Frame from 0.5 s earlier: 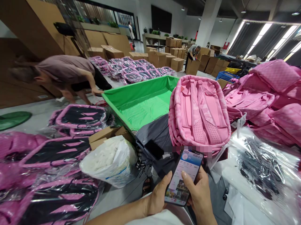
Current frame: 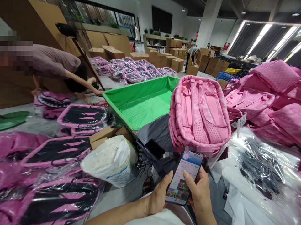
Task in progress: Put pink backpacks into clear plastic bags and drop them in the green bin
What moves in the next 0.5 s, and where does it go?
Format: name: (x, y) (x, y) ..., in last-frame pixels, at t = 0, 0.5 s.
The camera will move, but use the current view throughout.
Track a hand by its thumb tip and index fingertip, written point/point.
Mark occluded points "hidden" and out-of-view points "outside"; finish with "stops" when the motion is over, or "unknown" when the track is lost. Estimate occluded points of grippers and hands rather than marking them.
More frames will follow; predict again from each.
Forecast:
left hand: (173, 171)/(183, 166) (170, 171)/(185, 179)

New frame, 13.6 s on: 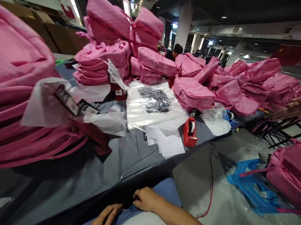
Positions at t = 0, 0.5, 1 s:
right hand: (133, 208)/(131, 201) (137, 202)/(134, 199) (164, 171)/(164, 168)

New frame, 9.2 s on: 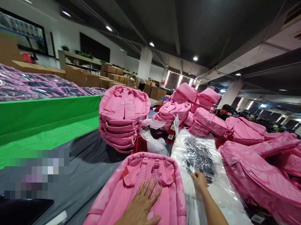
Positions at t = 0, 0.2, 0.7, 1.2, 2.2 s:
pink backpack: (143, 194) (142, 195) outside stops
clear plastic bag: (200, 162) (199, 161) (180, 196) (152, 211) outside
left hand: (158, 219)/(162, 188) (160, 219)/(162, 188) (159, 204)/(174, 196) outside outside
right hand: (192, 171)/(195, 176) (206, 157)/(207, 163) (183, 162)/(184, 169) outside/(166, 222) outside

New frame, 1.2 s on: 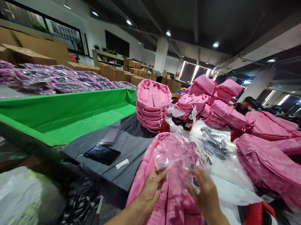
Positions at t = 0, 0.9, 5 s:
clear plastic bag: (181, 164) (180, 170) hidden
left hand: (171, 170)/(165, 168) (161, 178)/(148, 188) unknown
right hand: (188, 178)/(190, 171) (206, 171)/(201, 178) unknown

